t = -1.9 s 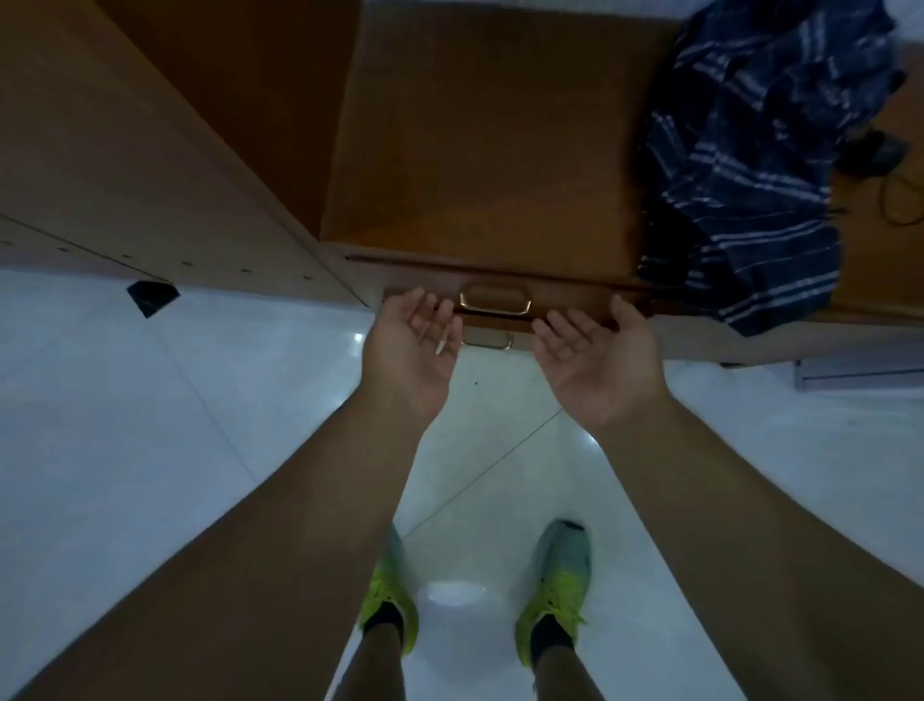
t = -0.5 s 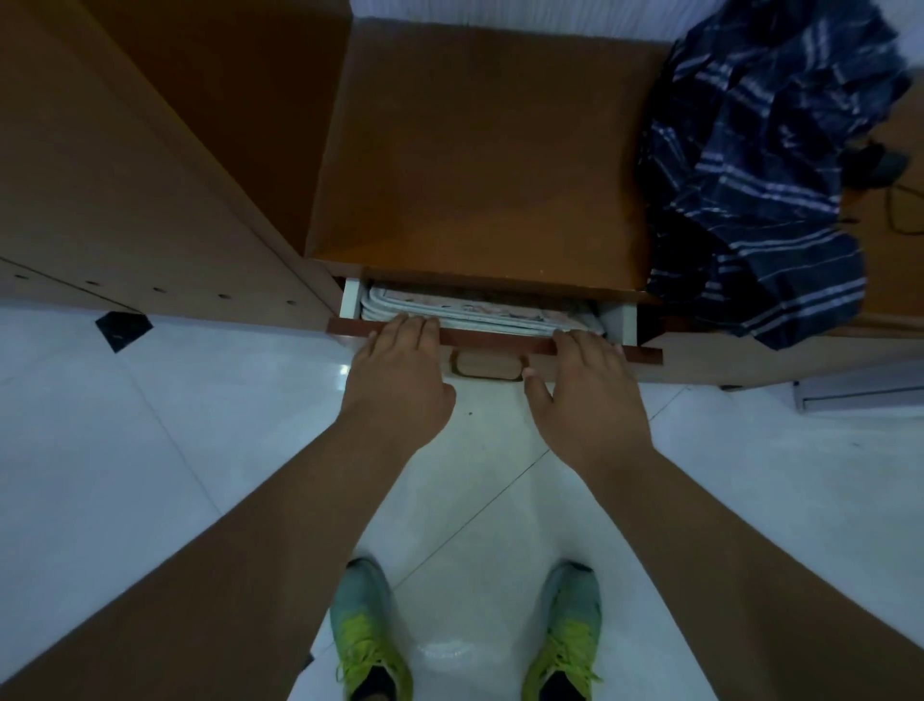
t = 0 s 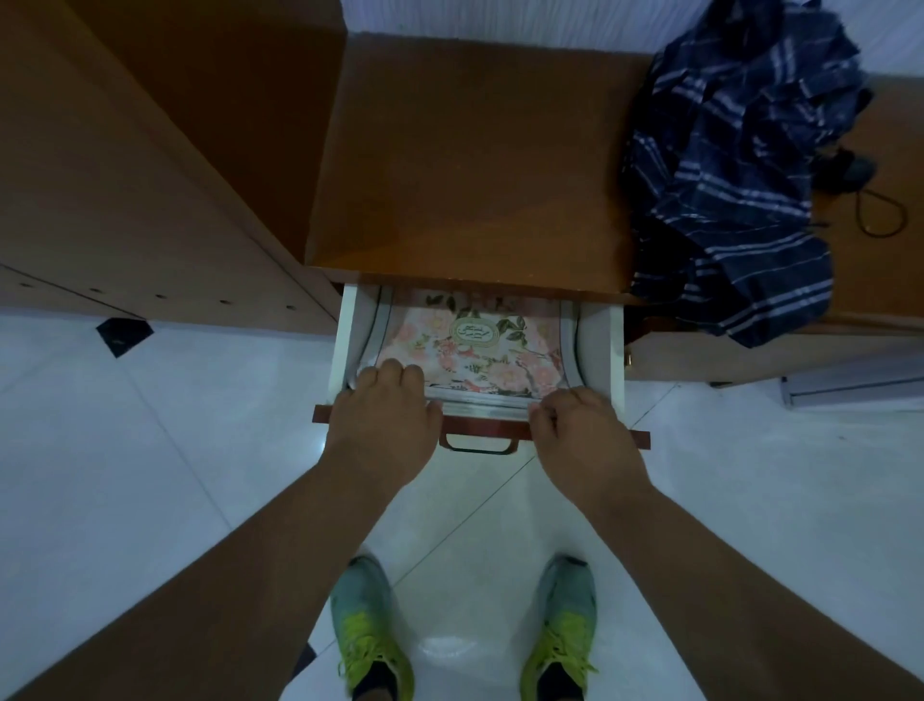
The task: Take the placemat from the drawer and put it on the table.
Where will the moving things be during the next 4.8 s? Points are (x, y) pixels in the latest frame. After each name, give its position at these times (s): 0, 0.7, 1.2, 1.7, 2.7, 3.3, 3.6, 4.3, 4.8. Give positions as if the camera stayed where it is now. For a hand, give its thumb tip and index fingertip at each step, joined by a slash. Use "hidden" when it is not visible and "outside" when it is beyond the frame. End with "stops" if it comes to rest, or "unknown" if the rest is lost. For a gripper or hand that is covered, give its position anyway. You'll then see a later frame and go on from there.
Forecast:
stack of pink floral placemats: (474, 334) (472, 322) (478, 311) (481, 350) (471, 449) hidden hidden hidden hidden
left hand: (433, 395)/(410, 384) (425, 364)/(403, 363) (398, 333)/(392, 324) (372, 385)/(374, 350) (403, 426)/(404, 400) (273, 553)/(279, 355) unknown
right hand: (542, 404)/(547, 415) (538, 346)/(543, 359) (564, 348)/(565, 325) (581, 404)/(580, 366) (578, 446)/(549, 401) (858, 525)/(862, 312) unknown

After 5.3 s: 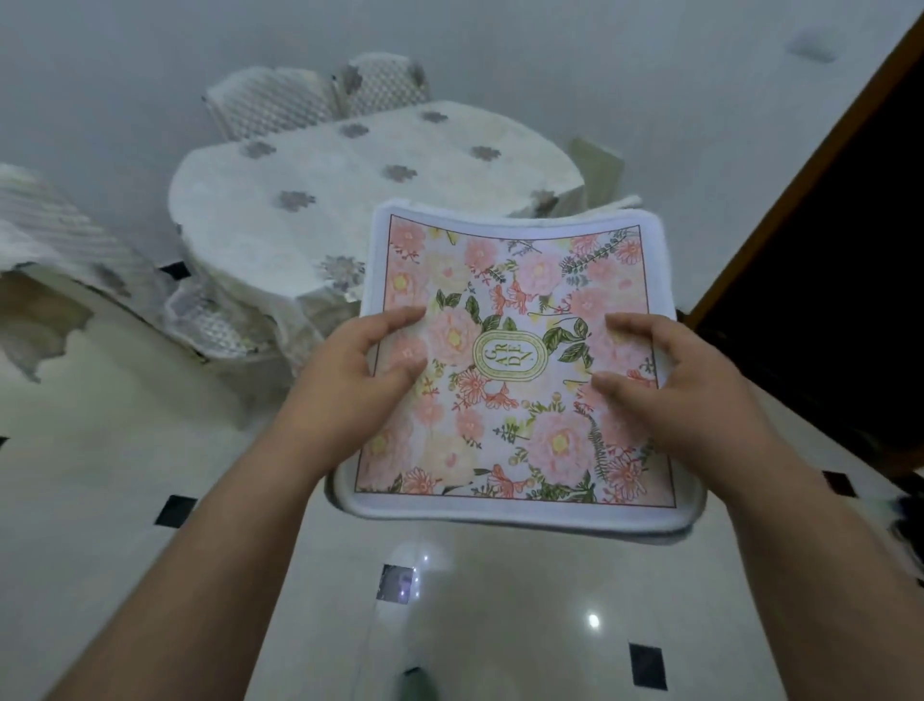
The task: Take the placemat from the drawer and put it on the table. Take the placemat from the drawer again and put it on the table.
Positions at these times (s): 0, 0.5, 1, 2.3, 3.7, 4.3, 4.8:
stack of pink floral placemats: (510, 356) (432, 233) (404, 154) (397, 142) (394, 159) (394, 159) hidden
left hand: (422, 352)/(421, 303) (369, 241)/(359, 207) (357, 163)/(341, 137) (378, 149)/(363, 138) (404, 126)/(385, 122) (512, 81)/(519, 66) (719, 254)/(762, 240)
right hand: (597, 373)/(611, 313) (491, 236)/(493, 198) (452, 152)/(449, 124) (427, 135)/(419, 123) (430, 116)/(438, 107) (552, 95)/(588, 89) (777, 336)/(863, 372)

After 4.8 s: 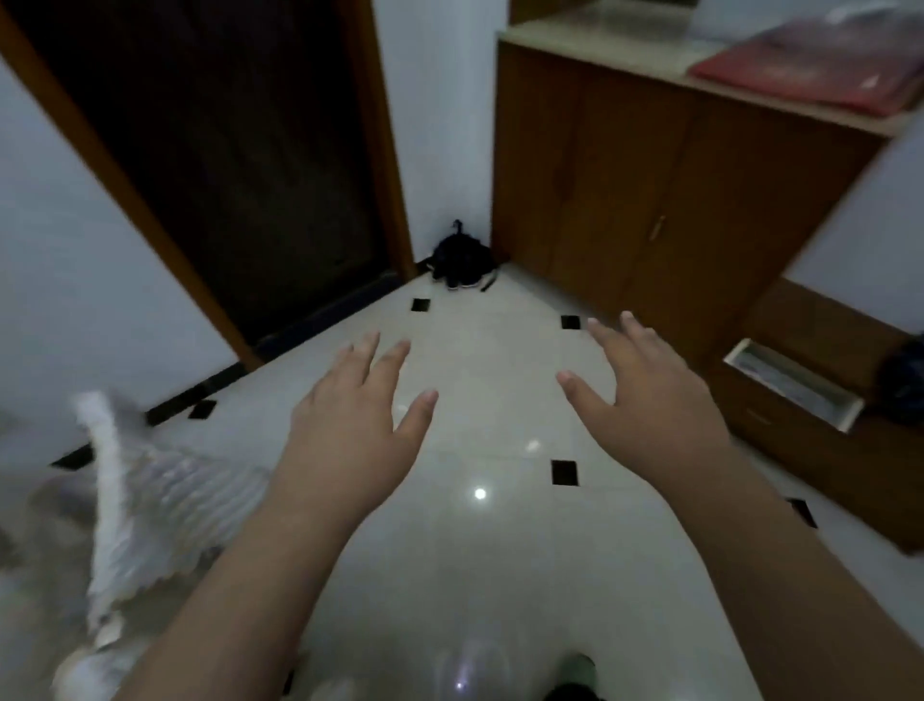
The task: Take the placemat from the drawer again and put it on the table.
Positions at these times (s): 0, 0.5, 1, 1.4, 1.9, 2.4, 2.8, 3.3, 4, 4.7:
daisy and blue wildflower placemat: (791, 382) (791, 382) (791, 382) (791, 382) (791, 382) (791, 382) (791, 382) (784, 389) (805, 375) (840, 354)
left hand: (432, 383)/(404, 329) (826, 336)/(797, 279) (895, 291)/(885, 256) (885, 242)/(881, 220) (908, 263)/(901, 249) (840, 328)/(829, 322) (779, 366)/(773, 359) (756, 382)/(746, 377) (767, 372)/(755, 373) (792, 336)/(808, 341)
right hand: (564, 368)/(592, 315) outside outside outside outside (885, 350)/(892, 359) (829, 389)/(834, 399) (805, 417)/(812, 427) (837, 390)/(834, 391) (882, 372)/(882, 366)

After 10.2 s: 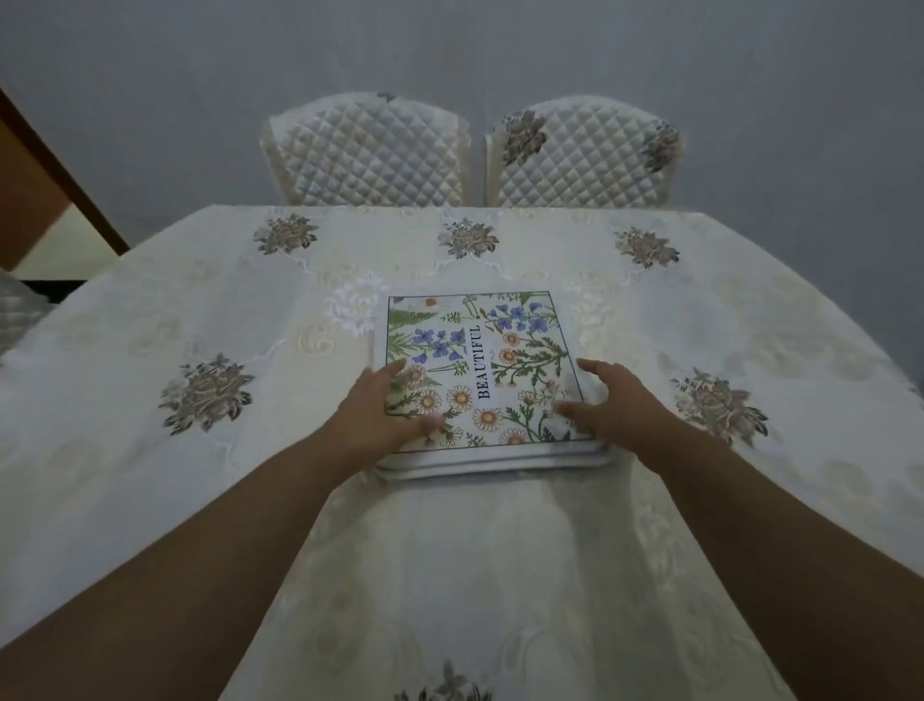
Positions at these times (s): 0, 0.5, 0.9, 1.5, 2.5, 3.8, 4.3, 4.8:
daisy and blue wildflower placemat: (479, 364) (483, 354) (486, 345) (491, 344) (227, 516) (268, 573) (265, 581) (265, 581)
left hand: (448, 422)/(408, 363) (421, 459)/(407, 393) (410, 448)/(407, 378) (408, 393)/(428, 363) (7, 642)/(56, 576) outside/(80, 652) outside/(146, 648) (189, 535)/(189, 471)
right hand: (546, 411)/(575, 364) (554, 463)/(570, 401) (565, 446)/(583, 394) (580, 404)/(585, 400) (333, 646)/(325, 553) outside/(389, 645) outside/(356, 647) (304, 513)/(356, 468)

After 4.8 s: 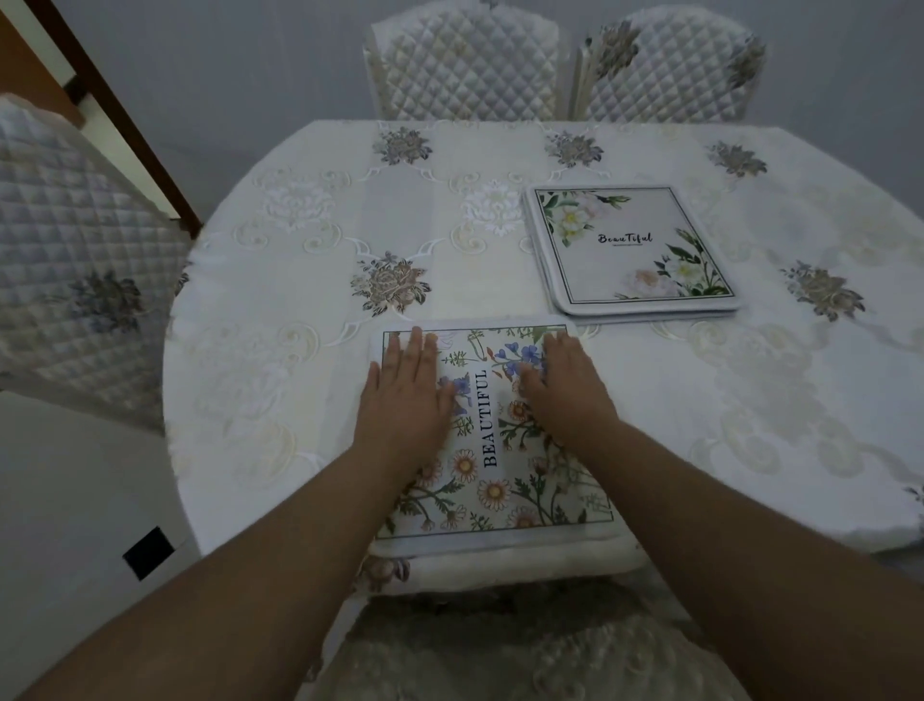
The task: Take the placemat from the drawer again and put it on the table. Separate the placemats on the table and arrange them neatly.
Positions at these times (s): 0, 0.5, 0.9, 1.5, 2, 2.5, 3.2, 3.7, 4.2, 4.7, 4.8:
white placemat with rose corners: (627, 243) (627, 243) (627, 243) (627, 243) (627, 243) (627, 243) (638, 234) (638, 235) (668, 264) (667, 296) (629, 345)
left hand: (447, 376)/(426, 332) (448, 369)/(412, 330) (449, 371)/(413, 331) (456, 372)/(429, 329) (457, 457)/(418, 405) (427, 458)/(384, 408) (570, 275)/(531, 275) (575, 267)/(564, 267) (584, 282)/(568, 274) (563, 376)/(571, 321) (495, 449)/(507, 357)
right hand: (524, 363)/(548, 334) (546, 346)/(558, 321) (559, 335)/(577, 317) (512, 358)/(537, 318) (538, 442)/(561, 394) (625, 454)/(650, 415) (697, 273)/(710, 265) (725, 283)/(713, 277) (743, 297)/(720, 265) (816, 348)/(800, 258) (810, 399)/(789, 288)

